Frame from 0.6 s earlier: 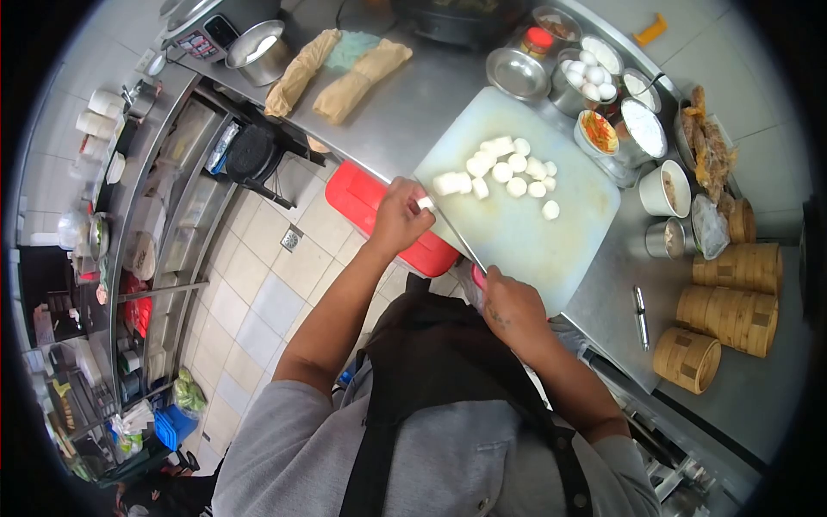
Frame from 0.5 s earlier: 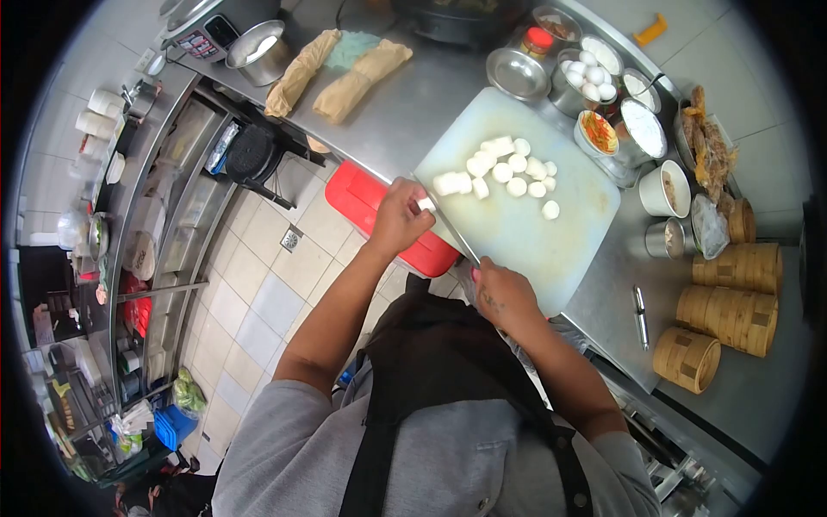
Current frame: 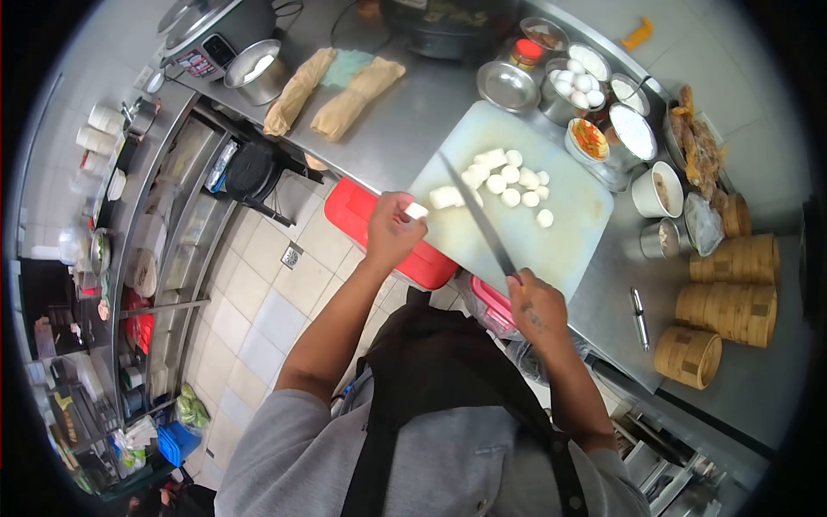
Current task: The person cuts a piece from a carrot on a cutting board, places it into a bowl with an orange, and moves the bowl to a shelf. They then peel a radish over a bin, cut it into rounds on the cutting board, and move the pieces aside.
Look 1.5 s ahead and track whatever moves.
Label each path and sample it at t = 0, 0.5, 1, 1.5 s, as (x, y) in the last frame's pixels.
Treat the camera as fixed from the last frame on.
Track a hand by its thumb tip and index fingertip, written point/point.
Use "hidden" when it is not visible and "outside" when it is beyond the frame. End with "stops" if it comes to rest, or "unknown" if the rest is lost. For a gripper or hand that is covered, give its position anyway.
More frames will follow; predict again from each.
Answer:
large knife with orange handle: (485, 226) (591, 275) (592, 443) (577, 466)
small white radish piece: (415, 211) (578, 223) hidden hidden
left hand: (425, 217)/(412, 198) (533, 259)/(544, 221) (577, 450)/(609, 440) (568, 428)/(592, 415)
right hand: (509, 279)/(518, 285) (596, 325)/(617, 319) (580, 470)/(597, 473) (564, 488)/(580, 489)

